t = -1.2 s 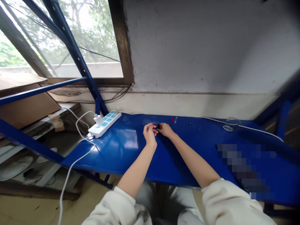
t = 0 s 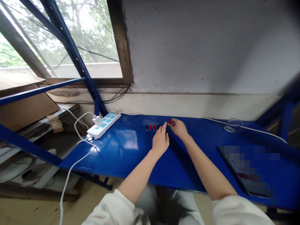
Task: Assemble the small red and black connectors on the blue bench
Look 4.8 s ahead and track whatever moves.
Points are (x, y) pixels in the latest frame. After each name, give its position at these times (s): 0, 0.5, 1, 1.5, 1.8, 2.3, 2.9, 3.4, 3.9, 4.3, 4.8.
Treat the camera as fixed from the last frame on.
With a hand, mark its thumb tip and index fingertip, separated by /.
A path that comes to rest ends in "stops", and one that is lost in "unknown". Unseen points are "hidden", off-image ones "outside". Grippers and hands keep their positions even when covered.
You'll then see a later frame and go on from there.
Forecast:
red connector sleeve: (171, 122) (169, 130) (164, 127) (166, 127) (165, 127) (166, 127) (170, 129) (167, 128) (163, 127) stops
left hand: (167, 134)/(167, 123) (166, 132)/(169, 126) (161, 128)/(161, 127) (163, 127)/(162, 128) (161, 127)/(161, 127) (165, 129)/(164, 124) (167, 130)/(169, 126) (157, 126)/(159, 124) (157, 126)/(159, 126) (169, 135)/(168, 140) (168, 133)/(167, 139)
right hand: (169, 124)/(171, 124) (171, 130)/(168, 131) (170, 131)/(170, 132) (170, 130)/(168, 129) (170, 130)/(168, 130) (171, 130)/(168, 128) (169, 131)/(168, 125) (165, 131)/(167, 131) (162, 132)/(163, 130) (173, 132)/(171, 132) (174, 132)/(171, 132)

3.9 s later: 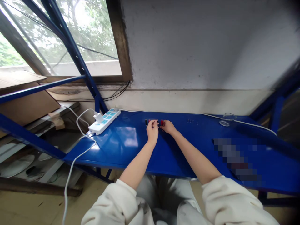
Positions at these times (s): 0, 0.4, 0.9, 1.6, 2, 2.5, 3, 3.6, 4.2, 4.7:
red connector sleeve: (162, 122) (162, 122) (162, 122) (162, 122) (164, 122) (166, 121) (166, 124) (160, 121) (162, 127) (165, 128)
silver connector insert: hidden hidden hidden hidden hidden hidden hidden (169, 121) (163, 124) (167, 127)
left hand: (156, 121)/(158, 121) (167, 129)/(166, 134) (166, 128)/(166, 134) (165, 129)/(164, 129) (162, 127)/(162, 116) (162, 122)/(164, 119) (164, 124)/(164, 122) (157, 120)/(159, 123) (161, 122)/(162, 128) (164, 124)/(166, 127)
right hand: (161, 127)/(162, 126) (171, 127)/(170, 127) (172, 126)/(170, 127) (172, 126)/(170, 127) (172, 126)/(169, 127) (173, 123)/(171, 124) (173, 122)/(171, 129) (176, 121)/(173, 125) (164, 128)/(163, 130) (166, 132)/(165, 132)

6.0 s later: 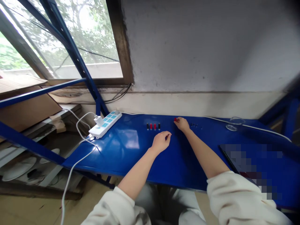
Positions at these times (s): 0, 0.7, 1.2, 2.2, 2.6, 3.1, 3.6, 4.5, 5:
black connector sleeve: (159, 126) (159, 126) (159, 126) (162, 128) (166, 129) (167, 129) (165, 129) (162, 129) (166, 132)
silver connector insert: (159, 129) (159, 129) (159, 129) hidden hidden hidden (170, 128) (167, 124) (169, 129)
left hand: (170, 136)/(172, 136) (170, 136)/(172, 136) (170, 136)/(172, 135) (162, 128)/(163, 126) (167, 129)/(167, 128) (165, 128)/(166, 131) (163, 125)/(163, 131) (165, 127)/(164, 128) (167, 129)/(166, 129)
right hand: (175, 122)/(176, 122) (176, 123)/(176, 122) (176, 123)/(176, 122) (173, 131)/(171, 132) (175, 125)/(173, 134) (173, 127)/(172, 133) (172, 128)/(171, 129) (171, 128)/(170, 127) (166, 133)/(167, 135)

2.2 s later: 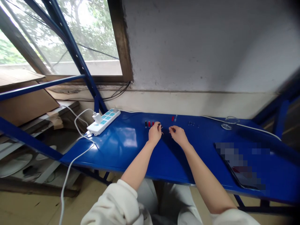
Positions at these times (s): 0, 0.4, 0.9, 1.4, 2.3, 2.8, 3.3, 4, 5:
black connector sleeve: (160, 126) (164, 126) (165, 126) (163, 126) (160, 126) (164, 129) (173, 125) (173, 121) hidden
silver connector insert: hidden hidden hidden (167, 126) (165, 121) (167, 127) (176, 122) hidden (176, 119)
left hand: (160, 126)/(161, 124) (165, 127)/(165, 126) (163, 125)/(164, 128) (161, 123)/(161, 128) (163, 125)/(162, 126) (165, 126)/(164, 127) (161, 127)/(162, 128) (163, 130)/(165, 132) (159, 130)/(159, 123)
right hand: (170, 128)/(169, 130) (172, 123)/(171, 132) (171, 125)/(170, 130) (169, 126)/(169, 127) (168, 126)/(168, 125) (164, 131)/(165, 132) (173, 127)/(174, 128) (174, 123)/(175, 124) (173, 123)/(176, 125)

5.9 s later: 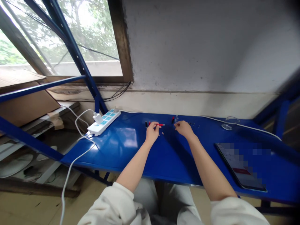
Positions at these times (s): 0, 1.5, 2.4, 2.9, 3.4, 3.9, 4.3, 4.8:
red connector sleeve: (160, 125) (161, 126) (162, 127) (173, 122) (173, 122) (173, 124) (173, 124) hidden
red connector sleeve: (150, 124) (150, 124) (150, 124) (150, 124) (150, 124) (150, 124) (155, 124) (164, 125)
silver connector insert: (164, 125) (166, 126) (177, 125) stops
left hand: (159, 125)/(159, 124) (158, 122)/(159, 124) (165, 127)/(164, 127) (173, 124)/(172, 124) (174, 125)/(172, 125) (161, 127)/(156, 117) (153, 127)/(150, 119) (161, 125)/(162, 123)
right hand: (175, 125)/(175, 127) (168, 127)/(167, 125) (178, 128)/(178, 127) (177, 126)/(178, 126) (177, 126)/(177, 127) (175, 129)/(177, 131) (167, 130)/(169, 135) (170, 124)/(169, 129)

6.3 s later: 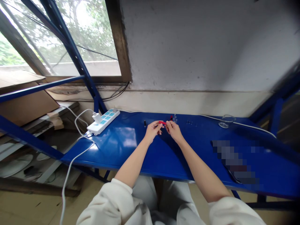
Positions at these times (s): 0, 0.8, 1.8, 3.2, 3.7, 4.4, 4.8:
red connector sleeve: (162, 122) (154, 122) (171, 123) (171, 124) hidden hidden hidden
black connector sleeve: (145, 122) (145, 122) (145, 122) (149, 123) (159, 122) (157, 124) (154, 123)
silver connector insert: hidden (167, 123) (176, 124) stops
silver connector insert: (145, 126) (145, 126) (145, 126) hidden hidden (163, 124) (161, 125)
left hand: (163, 124)/(163, 122) (157, 122)/(157, 122) (171, 125)/(170, 126) (150, 119)/(149, 120) (160, 122)/(161, 120) (159, 122)/(159, 125) (157, 120)/(153, 128)
right hand: (168, 122)/(166, 127) (170, 128)/(170, 127) (176, 127)/(177, 127) (167, 126)/(169, 131) (168, 120)/(165, 129) (166, 122)/(165, 128) (165, 123)/(164, 129)

